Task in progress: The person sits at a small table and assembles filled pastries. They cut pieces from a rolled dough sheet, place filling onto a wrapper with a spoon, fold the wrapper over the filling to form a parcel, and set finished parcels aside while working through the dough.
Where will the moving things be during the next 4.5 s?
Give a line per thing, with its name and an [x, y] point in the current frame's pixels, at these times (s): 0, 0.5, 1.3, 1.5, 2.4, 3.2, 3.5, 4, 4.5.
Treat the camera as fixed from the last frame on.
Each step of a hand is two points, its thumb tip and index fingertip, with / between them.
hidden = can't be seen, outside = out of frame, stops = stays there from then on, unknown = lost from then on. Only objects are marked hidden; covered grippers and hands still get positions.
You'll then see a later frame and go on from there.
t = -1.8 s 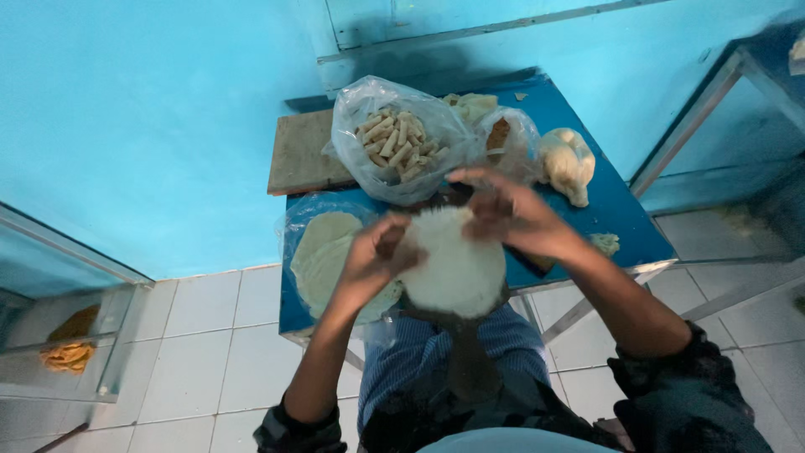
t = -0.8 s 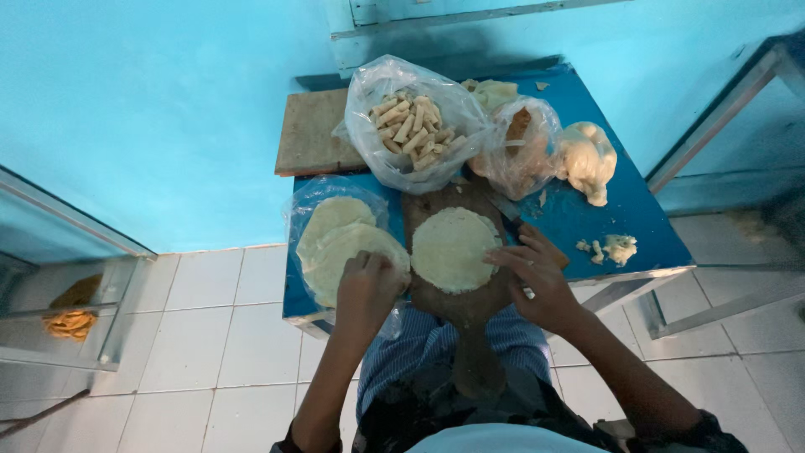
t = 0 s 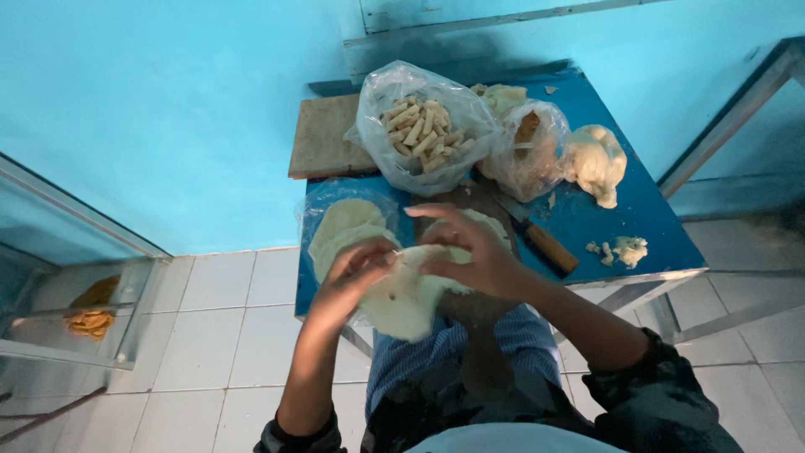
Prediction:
thin round pale pastry wrapper: [405, 292] [458, 208] [464, 251] [464, 251] hidden hidden hidden hidden hidden
thin round pale pastry wrapper: hidden [357, 262] [357, 262] [361, 260] [471, 259] [465, 250] [471, 245] [471, 245] hidden
thin round pale pastry wrapper: hidden hidden hidden hidden [355, 263] [364, 261] [371, 260] [404, 285] [462, 237]
left hand: [388, 258]/[393, 259] [430, 226]/[432, 222] [403, 282]/[396, 273] [408, 277]/[401, 272] [451, 238]/[442, 231] [402, 271]/[395, 267] [369, 257]/[368, 252] [382, 255]/[384, 243] [436, 259]/[438, 256]
right hand: [425, 270]/[414, 210] [499, 221]/[496, 202] [510, 288]/[496, 263] [489, 285]/[479, 252] [491, 220]/[484, 187] [477, 239]/[475, 225] [422, 281]/[402, 254] [441, 266]/[427, 204] [491, 265]/[482, 253]

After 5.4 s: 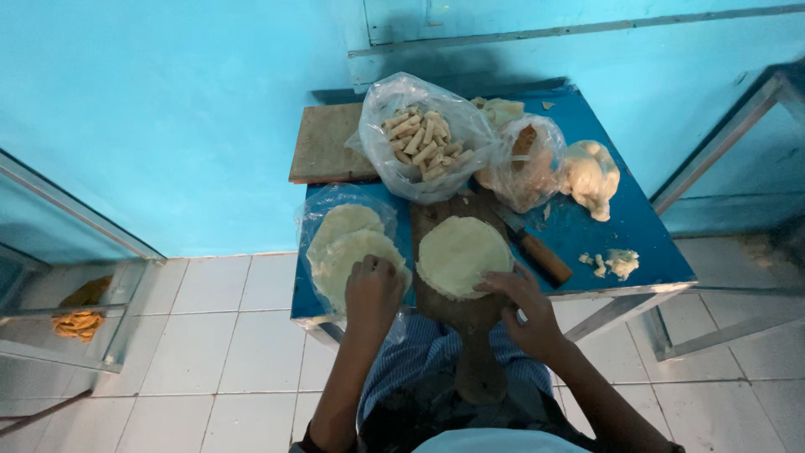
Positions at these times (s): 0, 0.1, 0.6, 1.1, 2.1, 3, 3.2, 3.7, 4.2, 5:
thin round pale pastry wrapper: [361, 264] [360, 262] [364, 254] [460, 245] [463, 258] [463, 258] [463, 258] hidden hidden hidden
thin round pale pastry wrapper: hidden hidden hidden [349, 267] [360, 265] [426, 267] [459, 206] [461, 256] [462, 256] hidden
thin round pale pastry wrapper: hidden hidden hidden hidden hidden hidden hidden [350, 264] [363, 260] [456, 270]
left hand: [398, 277]/[390, 270] [392, 275]/[388, 270] [333, 241]/[339, 233] [426, 212]/[428, 208] [394, 277]/[386, 275] [399, 240]/[396, 241] [425, 208]/[423, 207] [418, 274]/[420, 263] [388, 268]/[378, 256] [439, 228]/[437, 224]
right hand: [509, 304]/[489, 280] [511, 304]/[492, 279] [480, 266]/[468, 245] [491, 213]/[505, 170] [518, 288]/[509, 277] [462, 257]/[460, 202] [497, 204]/[502, 172] [522, 283]/[486, 263] [510, 279]/[494, 262] [488, 245]/[498, 187]

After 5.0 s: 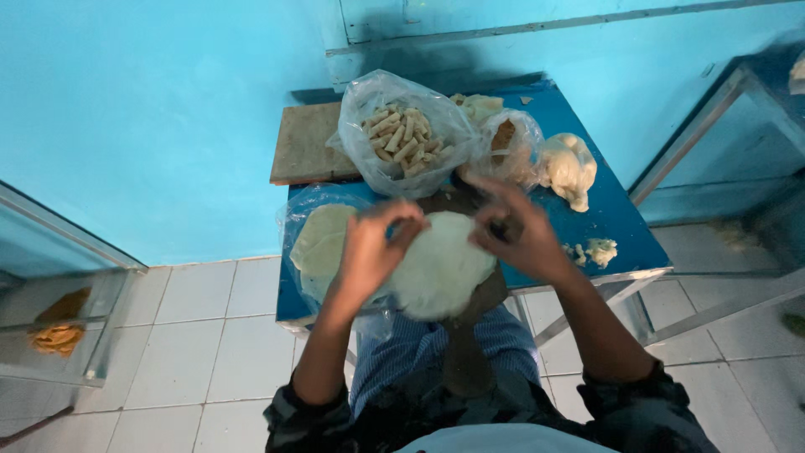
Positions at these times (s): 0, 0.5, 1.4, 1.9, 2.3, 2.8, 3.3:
thin round pale pastry wrapper: [441, 266] [447, 250] [447, 249] [447, 249] hidden hidden hidden
thin round pale pastry wrapper: hidden [339, 267] [405, 293] [454, 199] [446, 248] stops
thin round pale pastry wrapper: hidden hidden hidden [346, 271] [346, 271] [357, 265] [422, 297]
left hand: [423, 225]/[421, 220] [420, 282]/[422, 277] [380, 282]/[382, 269] [420, 207]/[416, 201] [415, 282]/[418, 275] [366, 274]/[365, 271] [398, 261]/[408, 255]
right hand: [473, 240]/[479, 182] [481, 276]/[477, 268] [461, 294]/[457, 244] [479, 213]/[494, 178] [485, 277]/[477, 261] [497, 274]/[488, 266] [435, 289]/[440, 234]

